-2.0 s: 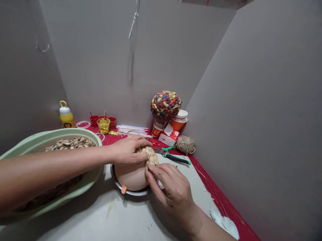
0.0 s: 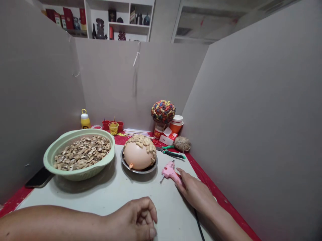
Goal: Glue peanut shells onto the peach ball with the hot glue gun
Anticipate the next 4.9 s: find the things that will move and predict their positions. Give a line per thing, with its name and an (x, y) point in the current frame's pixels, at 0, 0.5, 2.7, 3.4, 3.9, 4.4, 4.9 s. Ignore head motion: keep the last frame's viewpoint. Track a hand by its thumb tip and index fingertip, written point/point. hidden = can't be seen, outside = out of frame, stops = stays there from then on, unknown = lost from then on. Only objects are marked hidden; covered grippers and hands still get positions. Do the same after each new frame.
pink hot glue gun: (171, 173) (222, 159) (165, 137) (165, 140) stops
left hand: (166, 239)/(154, 224) (152, 217)/(152, 212) (143, 146)/(137, 133) (143, 145)/(140, 134) (141, 144)/(138, 133) (140, 146)/(138, 133) (141, 149)/(138, 133)
right hand: (177, 180)/(177, 169) (204, 164)/(199, 164) (159, 135)/(154, 135) (160, 137)/(152, 138) (158, 140)/(152, 139) stops

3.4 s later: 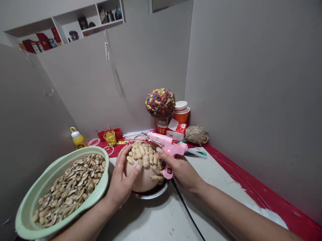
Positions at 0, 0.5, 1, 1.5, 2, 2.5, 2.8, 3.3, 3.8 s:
left hand: (139, 163)/(132, 146) (137, 161)/(131, 145) (135, 166)/(129, 146) (139, 169)/(130, 146) (139, 167)/(131, 146) (139, 172)/(131, 147) (141, 172)/(131, 147) (140, 171)/(132, 146) (134, 159)/(126, 144)
right hand: (157, 148)/(150, 148) (156, 152)/(151, 149) (157, 152)/(151, 151) (158, 152)/(152, 149) (157, 152)/(152, 149) (157, 153)/(152, 152) (158, 153)/(152, 151) (157, 154)/(153, 153) (158, 158)/(153, 154)

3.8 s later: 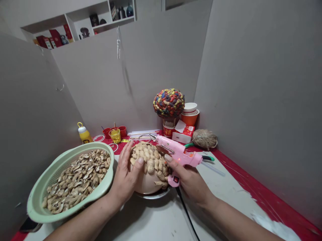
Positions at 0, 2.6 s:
left hand: (140, 157)/(132, 141) (93, 164)/(100, 160)

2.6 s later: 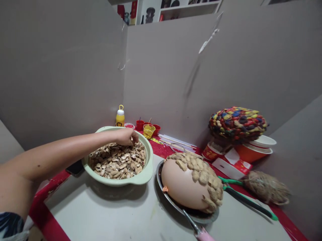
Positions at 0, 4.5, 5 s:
single peanut shell: hidden (143, 145) (132, 131)
left hand: (130, 146)/(137, 145) (145, 148)/(146, 143) (132, 138)/(133, 136)

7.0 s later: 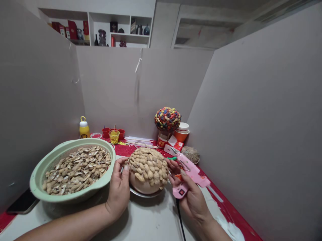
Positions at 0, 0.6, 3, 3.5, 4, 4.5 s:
pink hot glue gun: (191, 172) (197, 173) (159, 229) (160, 228) stops
left hand: (128, 164)/(129, 160) (126, 183)/(126, 172) (128, 207)/(127, 196) (127, 208)/(126, 195) (127, 205)/(127, 193) (126, 204)/(127, 191)
right hand: (179, 169)/(174, 162) (185, 170)/(178, 164) (150, 233)/(162, 239) unknown

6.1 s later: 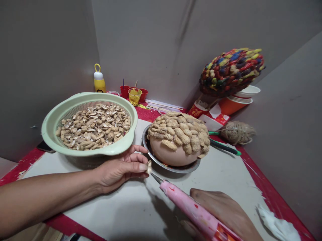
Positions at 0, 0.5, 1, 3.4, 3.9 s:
pink hot glue gun: (195, 212) hidden hidden (188, 215) hidden

